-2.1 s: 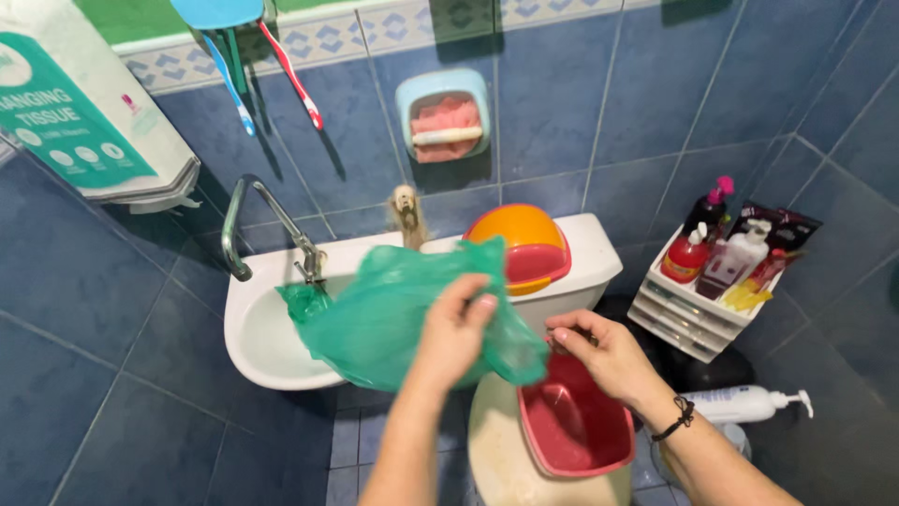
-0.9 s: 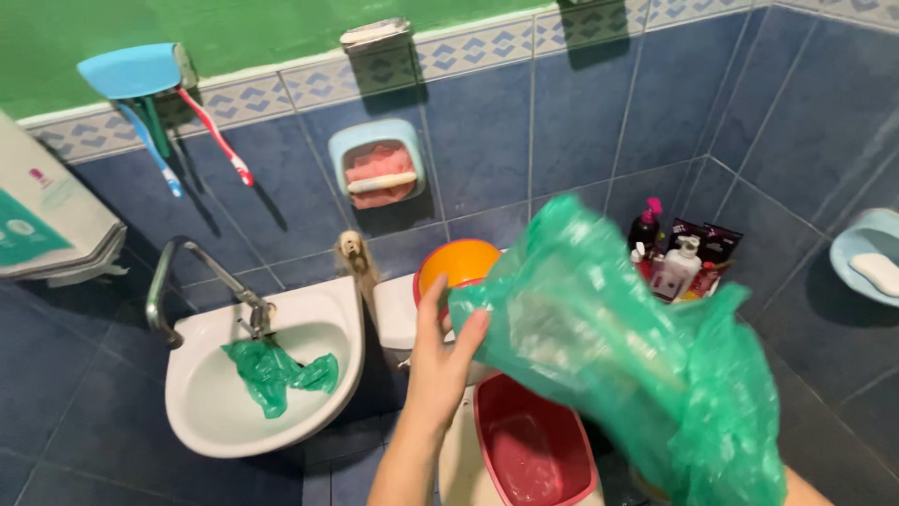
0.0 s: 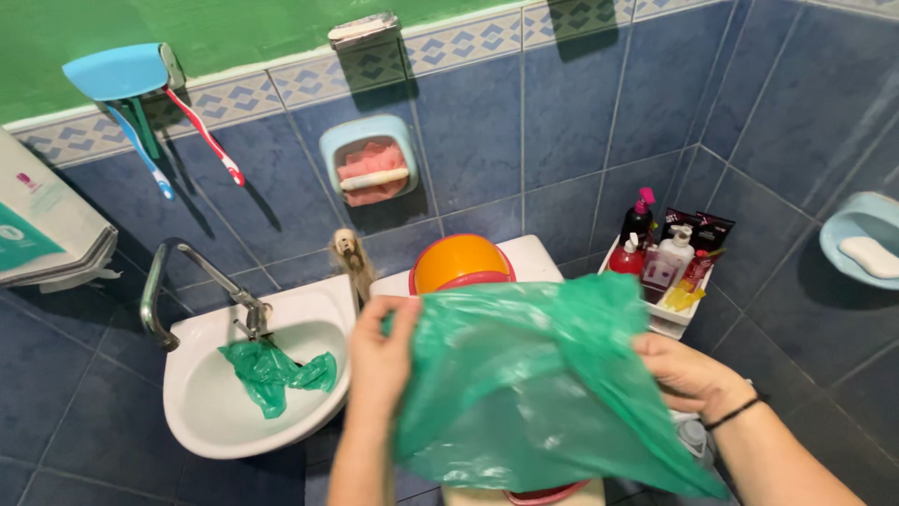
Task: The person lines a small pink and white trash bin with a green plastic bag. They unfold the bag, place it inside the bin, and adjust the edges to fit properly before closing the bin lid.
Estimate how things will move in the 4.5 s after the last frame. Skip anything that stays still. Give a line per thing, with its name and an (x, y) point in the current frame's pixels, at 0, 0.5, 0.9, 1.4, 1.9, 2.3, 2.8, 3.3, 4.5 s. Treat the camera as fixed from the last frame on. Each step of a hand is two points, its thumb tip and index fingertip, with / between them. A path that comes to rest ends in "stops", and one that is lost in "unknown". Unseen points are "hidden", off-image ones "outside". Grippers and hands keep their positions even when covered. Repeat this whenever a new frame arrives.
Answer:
green plastic bag: (531, 387) (484, 386) (444, 409) (460, 413) (469, 379) (484, 358) (496, 383) (509, 337) (498, 315)
left hand: (421, 305)/(424, 310) (339, 322)/(342, 321) (412, 356)/(415, 351) (335, 376)/(333, 372) (319, 342)/(320, 343) (317, 336)/(318, 340) (340, 349)/(335, 351) (336, 311)/(319, 295) (358, 300)/(366, 296)
right hand: (624, 344)/(604, 340) (643, 312)/(633, 314) (596, 301)/(587, 288) (612, 306)/(603, 313) (594, 328)/(589, 301) (607, 339)/(592, 325) (660, 264)/(653, 274) (645, 253)/(652, 208) (634, 260)/(632, 221)

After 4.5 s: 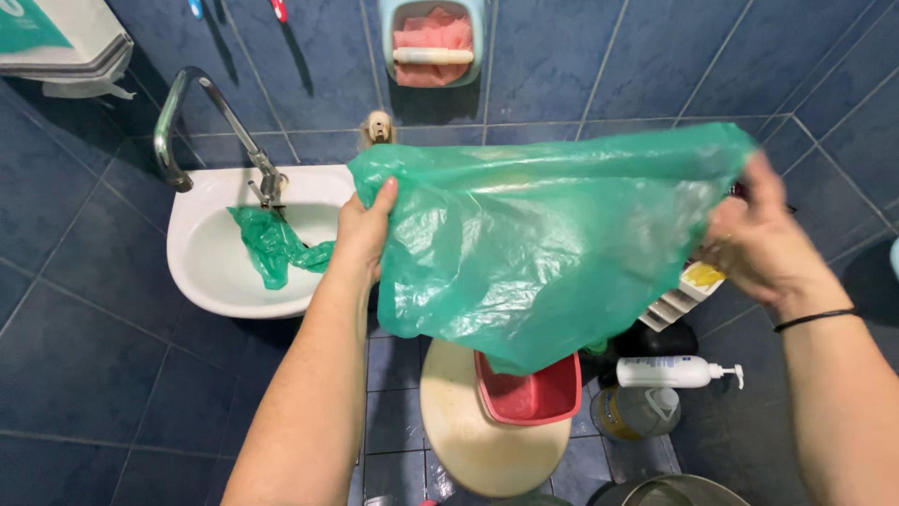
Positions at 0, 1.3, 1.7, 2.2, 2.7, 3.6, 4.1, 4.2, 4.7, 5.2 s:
green plastic bag: (541, 239) (552, 259) (555, 259) (519, 275) (516, 275) (560, 325) (529, 297) (579, 303) (694, 319) (706, 371)
left hand: (395, 186)/(401, 184) (390, 240)/(369, 241) (478, 258)/(443, 196) (471, 238)/(484, 215) (437, 212)/(443, 198) (567, 256)/(571, 236) (710, 277)/(714, 269) (771, 380)/(787, 338) (736, 500)/(768, 440) (642, 340)/(619, 231)
right hand: (711, 217)/(721, 174) (711, 207)/(731, 165) (701, 167)/(703, 131) (656, 256)/(673, 217) (631, 296)/(619, 279) (561, 370)/(561, 335) (585, 312)/(575, 292) (590, 291)/(582, 269) (600, 287)/(595, 256) (592, 335)/(583, 293)

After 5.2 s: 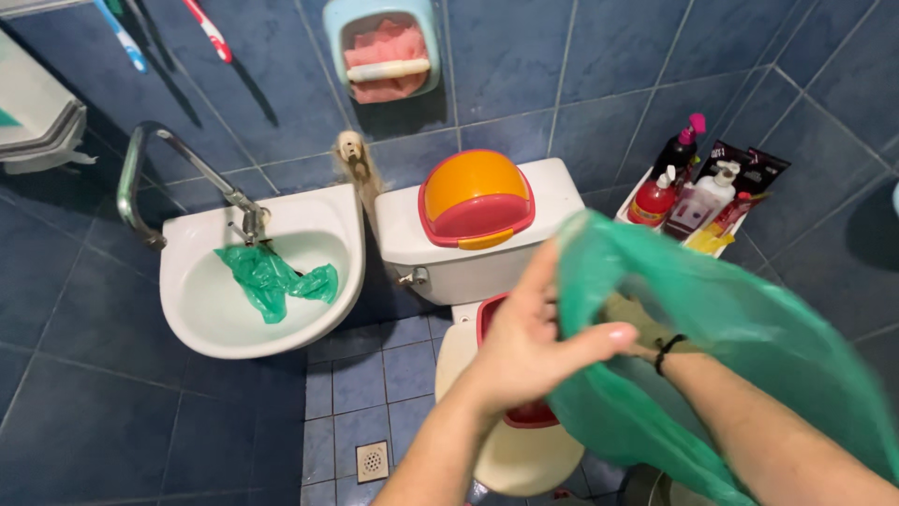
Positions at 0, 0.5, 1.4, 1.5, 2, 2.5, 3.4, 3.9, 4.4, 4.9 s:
green plastic bag: (702, 351) (624, 360) (655, 393) (656, 390) (634, 379) (599, 368) (575, 359) (543, 368) (532, 377) (526, 380)
left hand: (620, 342)/(584, 226) (505, 328)/(467, 284) (585, 293)/(573, 253) (591, 285)/(585, 247) (546, 257)/(537, 242) (510, 284)/(467, 231) (513, 366)/(544, 328) (496, 373)/(523, 317) (485, 385)/(509, 332) (487, 382)/(505, 334)
right hand: (588, 322)/(573, 280) (561, 338)/(560, 310) (550, 334)/(538, 307) (553, 326)/(541, 292) (536, 381)/(529, 333) (513, 327)/(513, 305) (505, 334)/(502, 317) (516, 348)/(516, 334) (515, 370)/(517, 355) (501, 386)/(500, 368)

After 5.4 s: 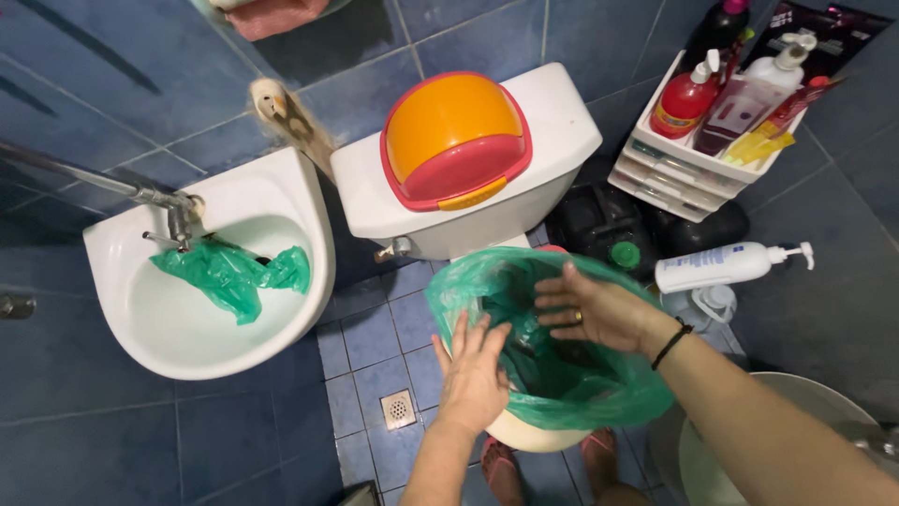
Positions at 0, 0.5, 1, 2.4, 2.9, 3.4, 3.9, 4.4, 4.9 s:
green plastic bag: (548, 337) (556, 340) (552, 330) (534, 323) (531, 337) (523, 325) (524, 329) (515, 320) (527, 330)
left hand: (496, 378)/(505, 324) (488, 351)/(486, 288) (502, 313)/(472, 266) (491, 331)/(455, 276) (521, 419)/(478, 357) (503, 409)/(460, 354) (525, 406)/(472, 361) (518, 415)/(458, 357) (513, 408)/(476, 370)
right hand: (568, 270)/(540, 288) (613, 250)/(559, 274) (572, 282)/(549, 274) (560, 288)/(562, 244) (595, 389)/(598, 329) (581, 375)/(597, 331) (581, 381)/(593, 361) (578, 371)/(605, 329) (583, 386)/(599, 308)

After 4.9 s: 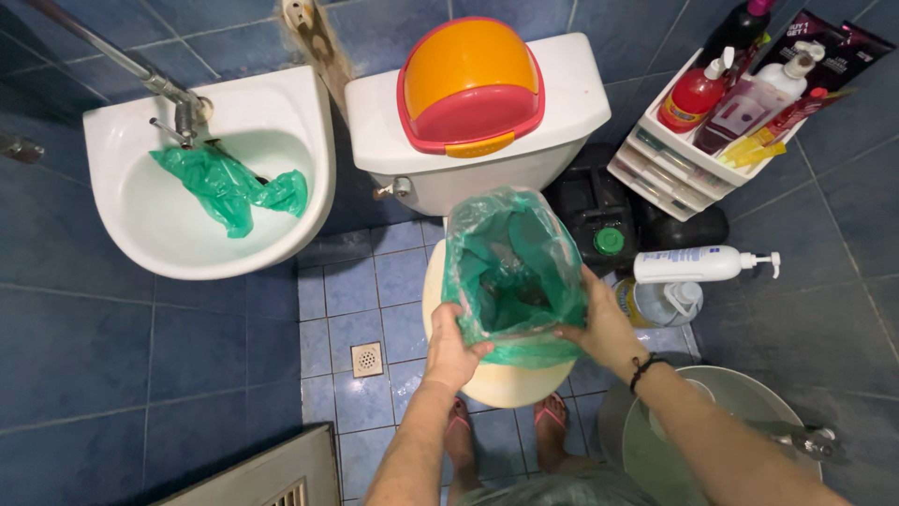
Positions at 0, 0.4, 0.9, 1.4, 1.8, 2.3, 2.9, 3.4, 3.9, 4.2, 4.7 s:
green plastic bag: (514, 275) (506, 273) (517, 285) (518, 292) (517, 298) (514, 304) (477, 318) (473, 317) (465, 320) (485, 310) (486, 328)
small pink trash bin: (514, 275) (514, 275) (514, 275) (516, 283) (518, 289) (509, 314) (437, 379) (433, 404) (429, 396) (470, 361) (478, 354)
left hand: (489, 346)/(459, 307) (454, 275)/(430, 274) (467, 263)/(450, 243) (470, 272)/(449, 258) (463, 260)/(453, 257) (442, 251)/(417, 236) (488, 233)/(493, 186) (476, 247)/(501, 202) (488, 256)/(490, 231) (503, 302)/(490, 268) (426, 202)/(422, 225)
right hand: (558, 333)/(585, 263) (562, 314)/(579, 277) (558, 265)/(573, 254) (561, 272)/(572, 269) (568, 281)/(571, 279) (565, 272)/(575, 256) (547, 301)/(567, 283) (538, 308)/(557, 288) (532, 307)/(547, 288) (561, 293)/(577, 277) (562, 299)/(577, 287)

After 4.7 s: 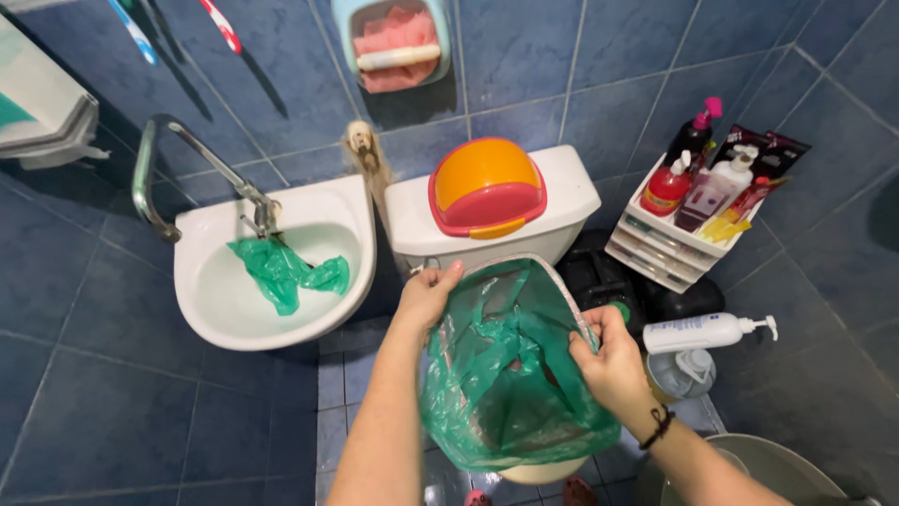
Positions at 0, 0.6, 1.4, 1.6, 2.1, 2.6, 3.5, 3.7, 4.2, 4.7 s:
green plastic bag: (513, 365) (521, 383) (527, 366) (523, 363) (526, 352) (516, 347) (511, 340) (512, 342) (509, 335) (506, 327)
small pink trash bin: (514, 363) (522, 380) (528, 364) (524, 360) (527, 350) (516, 343) (510, 336) (511, 338) (509, 331) (506, 326)
left hand: (460, 266)/(455, 286) (474, 333)/(468, 324) (484, 321)/(482, 302) (480, 313)/(469, 304) (474, 366)/(477, 354) (479, 370)/(468, 360) (503, 405)/(473, 362) (502, 398)/(471, 366) (498, 391)/(463, 369) (535, 380)/(507, 381)
right hand: (573, 336)/(583, 325) (562, 359)/(574, 349) (543, 298)/(544, 291) (544, 299)/(550, 292) (574, 336)/(575, 338) (558, 343)/(566, 330) (554, 383)/(552, 348) (554, 377)/(562, 348) (538, 394)/(550, 376) (535, 393)/(551, 378)

